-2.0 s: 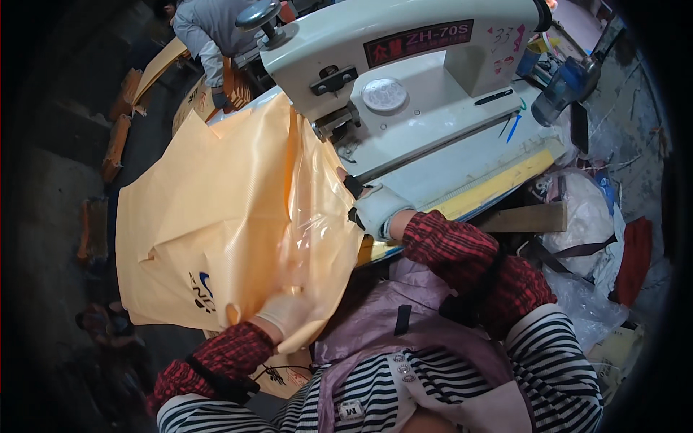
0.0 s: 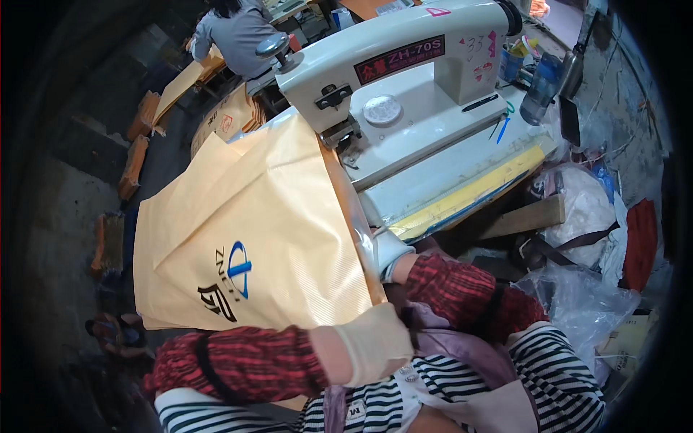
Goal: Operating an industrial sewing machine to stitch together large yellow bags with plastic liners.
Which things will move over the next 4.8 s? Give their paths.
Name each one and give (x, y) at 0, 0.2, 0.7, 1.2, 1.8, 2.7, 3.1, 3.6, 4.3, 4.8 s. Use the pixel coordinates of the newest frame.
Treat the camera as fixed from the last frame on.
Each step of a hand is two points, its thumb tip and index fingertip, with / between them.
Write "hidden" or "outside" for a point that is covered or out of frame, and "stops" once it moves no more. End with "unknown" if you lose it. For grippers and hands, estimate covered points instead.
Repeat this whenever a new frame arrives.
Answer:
yellow woven bag with plastic liner: (251, 233) (243, 231) (257, 198) (258, 207) (253, 213) (260, 220) (261, 220) (270, 213) (274, 214) (247, 174)
left hand: (380, 355)/(376, 348) (328, 340)/(321, 331) (387, 320)/(380, 316) (384, 313)/(379, 310) (384, 315)/(384, 304) (325, 269)/(333, 270) (329, 291)/(323, 277) (370, 265)/(370, 262) (369, 323)/(367, 317) (353, 228)/(342, 220)
right hand: (367, 259)/(369, 248) (363, 256)/(368, 245) (361, 229)/(362, 211) (353, 226)/(356, 222) (349, 228)/(355, 225) (358, 236)/(363, 207) (391, 286)/(376, 274) (373, 288)/(373, 271) (377, 271)/(370, 264) (350, 208)/(356, 212)

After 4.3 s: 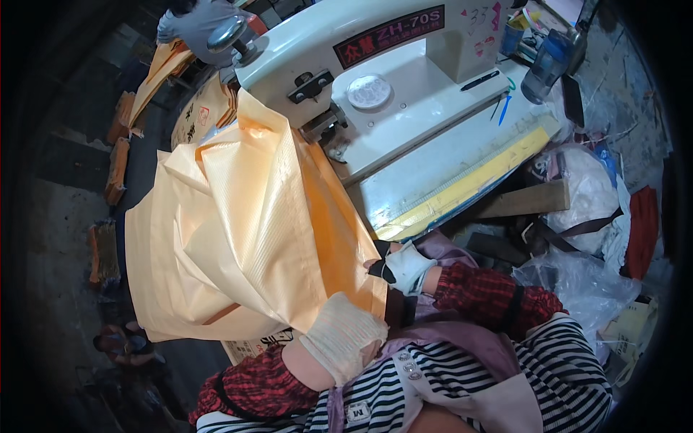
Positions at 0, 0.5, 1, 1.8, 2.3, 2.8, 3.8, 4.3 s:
yellow woven bag with plastic liner: (260, 222) (213, 170) (160, 205) (169, 246) (162, 267) (222, 279) (221, 294) (210, 300)
left hand: (373, 337)/(371, 330) (348, 229)/(336, 220) (343, 211)/(339, 197) (110, 131)/(110, 133) (138, 306)/(140, 298) (213, 372)/(212, 373) (238, 354)/(240, 346) (310, 375)/(312, 375)
right hand: (377, 270)/(368, 262) (343, 203)/(350, 206) (281, 192)/(283, 173) (385, 257)/(368, 234) (326, 307)/(313, 286) (328, 236)/(323, 210) (381, 193)/(374, 182) (347, 239)/(346, 225)

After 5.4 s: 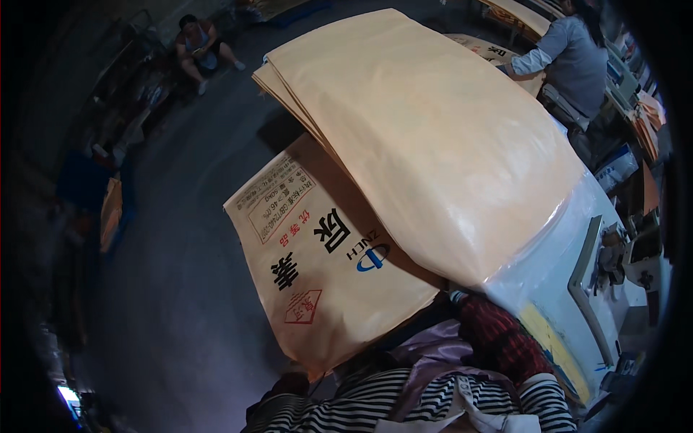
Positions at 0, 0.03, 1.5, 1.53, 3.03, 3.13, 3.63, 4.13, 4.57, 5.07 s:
yellow woven bag with plastic liner: (319, 258) (319, 258) (323, 349) stops
yellow woven bag with plastic liner: (417, 146) (417, 146) (432, 128) (428, 125) (416, 154) (425, 150) (419, 162) (435, 177) (414, 166) (411, 181)
left hand: (299, 365)/(294, 365) (299, 365)/(294, 365) (510, 226)/(504, 234) (502, 215)/(498, 224) (486, 242)/(464, 229) (432, 269)/(422, 251) (293, 336)/(285, 328) (397, 254)/(389, 226) (326, 301)/(291, 249) (273, 256)/(279, 231)
right hand: (440, 282)/(444, 287) (441, 282)/(444, 286) (525, 255)/(526, 252) (525, 254)/(526, 252) (488, 290)/(488, 268) (534, 273)/(539, 247) (589, 211)/(590, 198) (559, 324)/(568, 313) (536, 319)/(541, 308) (546, 335)/(550, 327)

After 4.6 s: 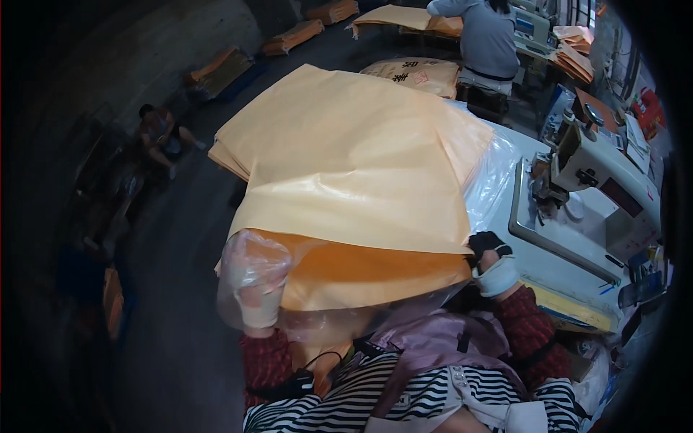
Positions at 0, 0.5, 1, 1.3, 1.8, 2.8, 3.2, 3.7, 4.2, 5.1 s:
yellow woven bag with plastic liner: (346, 184) (351, 198) (380, 196) (446, 193) (400, 174) (446, 175) (460, 191) (451, 184) (465, 193) (481, 174)
left hand: (273, 258)/(250, 232) (251, 257)/(254, 244) (233, 226)/(244, 227) (461, 80)/(452, 80) (483, 131)/(483, 132) (388, 297)/(381, 289) (489, 335)/(492, 319) (461, 304)/(459, 300) (494, 354)/(493, 348) (514, 316)/(510, 311)
right hand: (471, 256)/(470, 245) (490, 267)/(488, 258) (497, 269)/(497, 260) (464, 337)/(461, 331) (482, 322)/(484, 310) (504, 261)/(518, 223) (512, 269)/(526, 239) (504, 268)/(522, 231) (505, 266)/(507, 268) (500, 275)/(502, 269)

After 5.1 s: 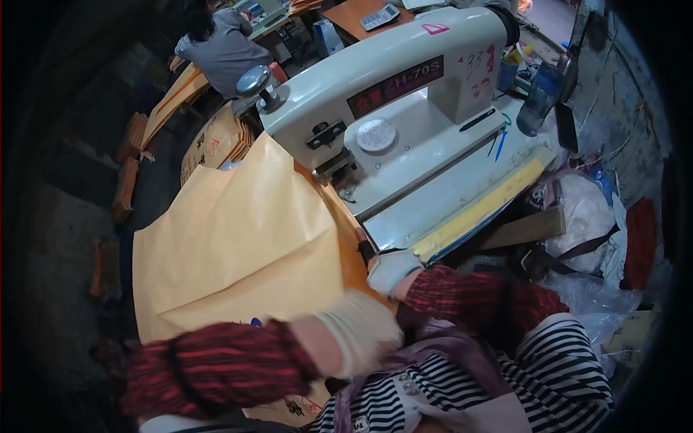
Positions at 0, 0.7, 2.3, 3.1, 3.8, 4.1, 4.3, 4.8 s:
yellow woven bag with plastic liner: (251, 247) (256, 231) (272, 259) (258, 276) (256, 271) (264, 272) (269, 270) (271, 268)
left hand: (373, 343)/(368, 340) (337, 346)/(331, 328) (344, 299)/(335, 282) (367, 339)/(339, 333) (364, 324)/(334, 321) (375, 314)/(371, 302) (377, 315)/(373, 311) (394, 333)/(392, 319)
right hand: (372, 272)/(375, 259) (362, 241)/(364, 217) (513, 287)/(507, 280) (380, 314)/(387, 285) (393, 265)/(402, 261) (384, 338)/(384, 319) (386, 340)/(381, 316) (392, 304)/(382, 298)

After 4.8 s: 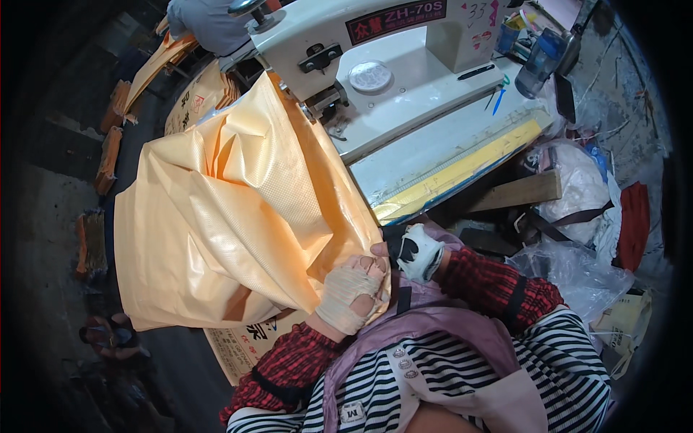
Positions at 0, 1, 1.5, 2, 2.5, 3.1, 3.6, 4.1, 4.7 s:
yellow woven bag with plastic liner: (247, 214) (224, 169) (200, 172) (217, 184) (124, 184) (207, 253) (209, 267) (215, 304) (258, 338)
left hand: (383, 285)/(381, 269) (347, 229)/(338, 219) (319, 185)/(312, 183) (151, 222)/(173, 222) (17, 219)/(27, 197) (186, 340)/(186, 337) (277, 363)/(277, 353) (299, 395)/(298, 396) (342, 397)/(343, 401)
right hand: (379, 255)/(368, 249) (338, 187)/(349, 183) (329, 160)/(326, 165) (333, 198)/(332, 187) (349, 187)/(354, 186) (345, 329)/(338, 312) (278, 178)/(281, 159) (287, 243)/(297, 252) (305, 280)/(315, 270)

